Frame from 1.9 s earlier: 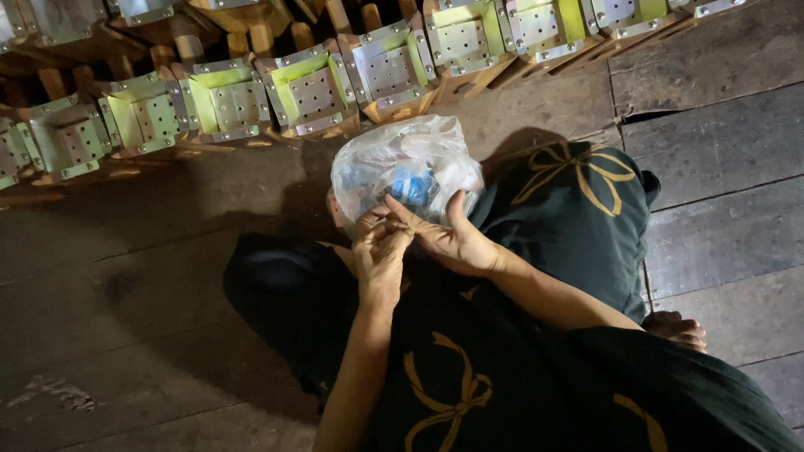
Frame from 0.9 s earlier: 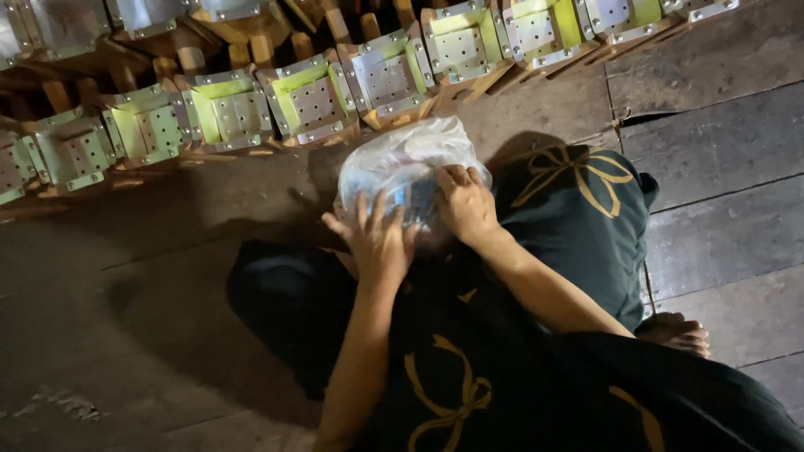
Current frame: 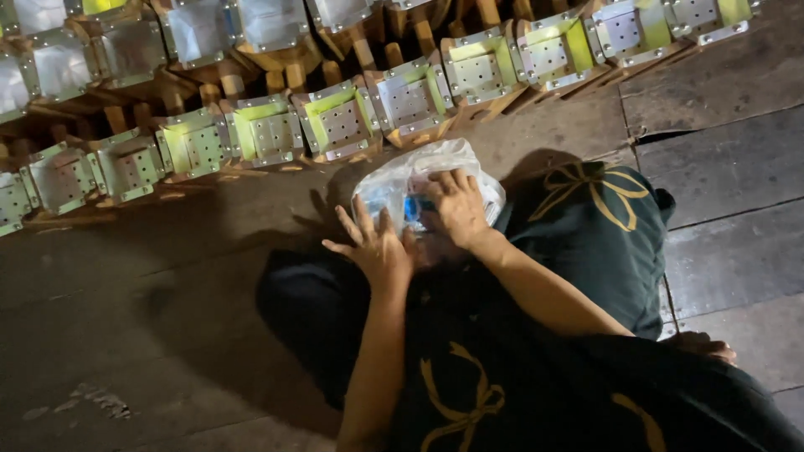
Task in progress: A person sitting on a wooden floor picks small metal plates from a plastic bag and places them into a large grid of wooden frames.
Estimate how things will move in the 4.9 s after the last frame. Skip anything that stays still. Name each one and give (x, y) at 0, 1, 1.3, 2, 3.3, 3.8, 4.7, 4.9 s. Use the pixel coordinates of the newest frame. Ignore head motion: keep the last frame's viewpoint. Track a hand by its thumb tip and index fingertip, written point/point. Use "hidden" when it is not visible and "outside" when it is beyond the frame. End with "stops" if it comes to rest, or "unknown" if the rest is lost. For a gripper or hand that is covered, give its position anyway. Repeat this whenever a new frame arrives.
blue perforated metal plate: (418, 207) (413, 229) (420, 221) (423, 214) (433, 228) (429, 230) stops
left hand: (405, 234)/(385, 214) (423, 227)/(378, 197) (418, 225)/(389, 199) (429, 235)/(398, 201) (445, 247)/(435, 216) (447, 241)/(428, 214) (422, 227)/(421, 217) (418, 224)/(418, 216)
right hand: (424, 216)/(425, 189) (421, 243)/(418, 227) (425, 238)/(421, 224) (443, 213)/(439, 187) (444, 232)/(434, 210) (440, 230)/(435, 207) (427, 225)/(430, 222) (431, 221)/(437, 221)

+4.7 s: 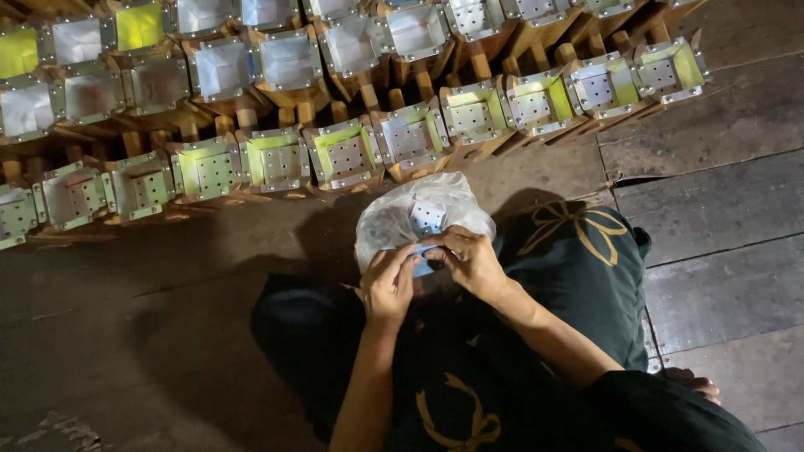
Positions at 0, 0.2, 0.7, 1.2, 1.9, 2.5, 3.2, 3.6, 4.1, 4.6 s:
blue perforated metal plate: (425, 257) (422, 258) (418, 236) (421, 227) (430, 221) (434, 21) (412, 28) stops
silver perforated metal plate: (428, 217) (428, 217) (428, 217) (428, 217) (428, 217) (428, 217) (426, 212) (422, 218) (395, 183) (402, 185)
left hand: (418, 254)/(417, 245) (414, 252)/(414, 244) (403, 240)/(398, 233) (413, 233)/(411, 231) (411, 218)/(415, 208) (439, 260)/(446, 255) (415, 242)/(420, 227) (414, 227)/(413, 217) (384, 199)/(376, 185) (387, 204)/(376, 202)
right hand: (423, 253)/(426, 250) (426, 249)/(432, 249) (421, 247)/(431, 217) (431, 236)/(439, 208) (429, 216)/(428, 205) (457, 25)/(453, 11) (438, 29)/(435, 12) (425, 34)/(434, 28) (422, 89)/(419, 107) (411, 187)/(410, 163)

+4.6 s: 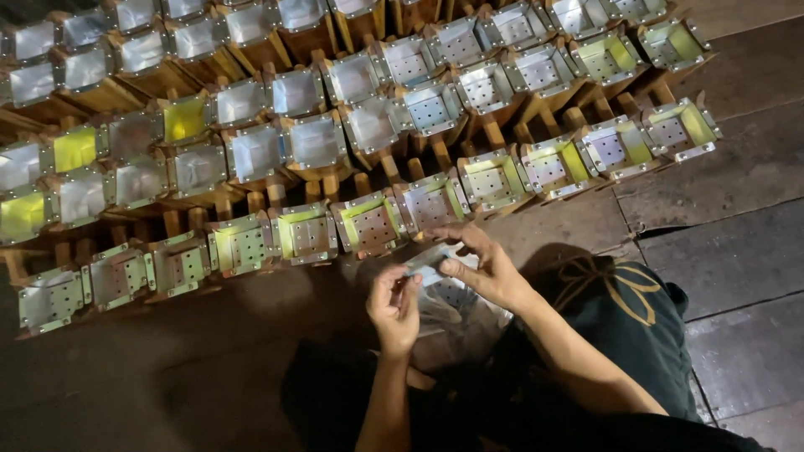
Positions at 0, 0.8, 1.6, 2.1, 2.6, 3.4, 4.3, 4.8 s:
silver perforated metal plate: (430, 262) (424, 271) (432, 268) (432, 266) (430, 268) (397, 115) (371, 131) (371, 131)
silver perforated metal plate: hidden hidden hidden hidden hidden (449, 280) (446, 276) (427, 292)
left hand: (413, 274)/(401, 272) (418, 274)/(409, 260) (414, 268)/(415, 263) (421, 271)/(418, 258) (416, 271)/(418, 262) (461, 311)/(466, 305) (442, 284)/(437, 291) (386, 272)/(394, 268)
right hand: (437, 260)/(433, 235) (431, 272)/(427, 258) (428, 265)/(437, 253) (423, 279)/(420, 259) (429, 270)/(429, 264) (419, 115)/(408, 102) (404, 147)/(400, 137) (440, 297)/(434, 281)

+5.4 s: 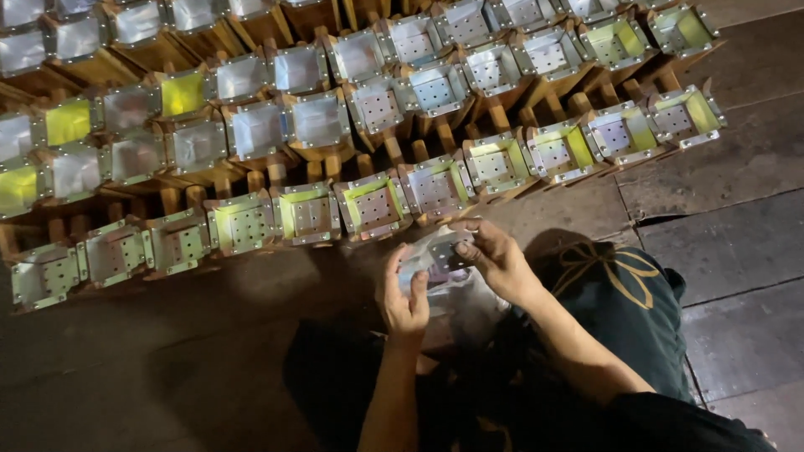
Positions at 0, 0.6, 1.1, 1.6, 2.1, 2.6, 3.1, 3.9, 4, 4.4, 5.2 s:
silver perforated metal plate: (438, 256) (440, 259) (442, 258) (427, 246) (436, 258) (437, 256) (432, 182) (360, 62) stops
left hand: (424, 273)/(407, 250) (429, 265)/(427, 253) (428, 262)/(430, 254) (421, 260)/(407, 248) (428, 257)/(423, 243) (425, 257)/(426, 251) (425, 259)/(413, 248) (466, 302)/(464, 269) (458, 301)/(464, 271) (455, 283)/(458, 268) (447, 276)/(450, 276)
right hand: (452, 249)/(445, 227) (443, 261)/(439, 254) (442, 262)/(441, 259) (437, 257)/(440, 241) (437, 258)/(433, 241) (436, 254)/(436, 250) (456, 174)/(450, 175) (373, 51)/(367, 27) (374, 51)/(383, 51) (405, 62)/(396, 64) (394, 107)/(371, 61)

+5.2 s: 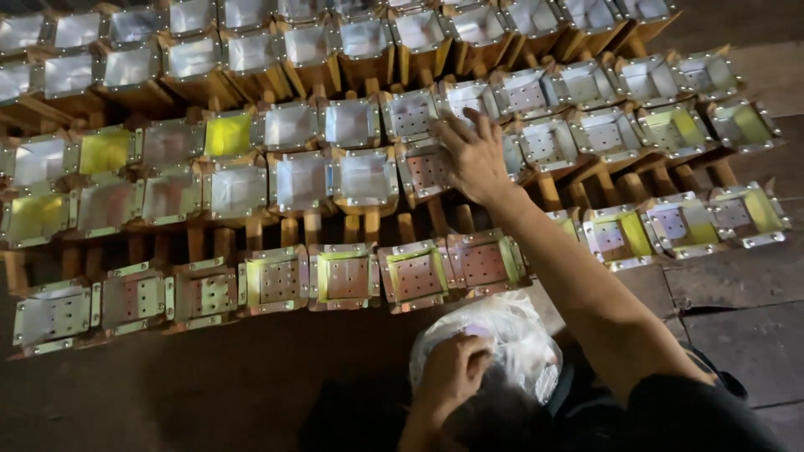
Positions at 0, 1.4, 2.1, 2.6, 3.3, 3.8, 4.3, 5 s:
translucent white plastic bag: (487, 354) (486, 358) (489, 368) stops
silver perforated metal plate: hidden hidden hidden hidden (495, 354) (485, 371) (496, 385) (494, 386)
left hand: (486, 356)/(488, 356) (500, 443)/(505, 444) (510, 436)/(503, 427) (495, 416)/(472, 430) (495, 382)/(473, 350) (459, 370)/(454, 353) (490, 382)/(487, 368) (486, 378)/(487, 372)
right hand: (446, 170)/(431, 125) (488, 367)/(476, 338) (475, 390)/(475, 392) (522, 357)/(522, 351) (514, 355)/(517, 346) (500, 378)/(504, 356) (501, 385)/(497, 371) (495, 377)/(495, 372)

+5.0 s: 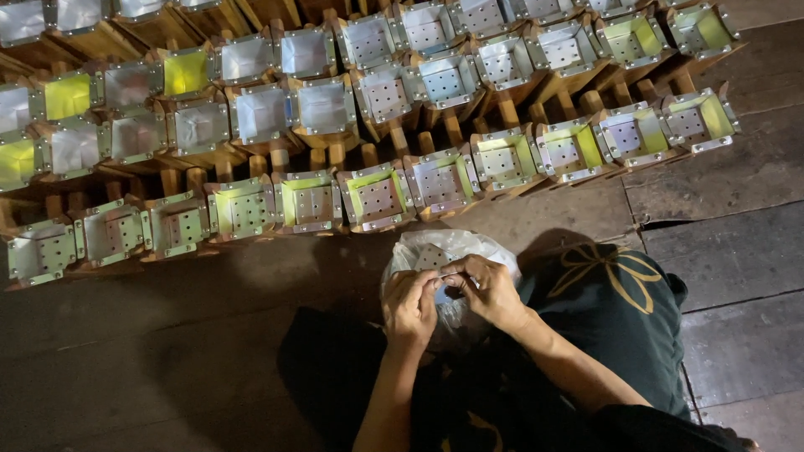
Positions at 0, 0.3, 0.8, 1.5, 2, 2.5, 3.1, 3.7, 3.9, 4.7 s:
silver perforated metal plate: (442, 284) (441, 268) (440, 280) (440, 275) (375, 135) (322, 105) stops
left hand: (435, 278)/(437, 273) (422, 274)/(422, 266) (432, 275)/(433, 265) (427, 271)/(431, 266) (410, 252)/(407, 242) (415, 247)/(414, 237) (437, 272)/(412, 238) (417, 258)/(410, 244) (446, 268)/(427, 250) (451, 283)/(431, 239)
right hand: (446, 279)/(446, 275) (436, 281)/(447, 250) (445, 280)/(443, 268) (440, 270)/(438, 267) (390, 133)/(386, 119) (336, 100)/(326, 91) (363, 129)/(358, 118) (450, 254)/(451, 250) (461, 252)/(463, 247) (451, 269)/(450, 249)

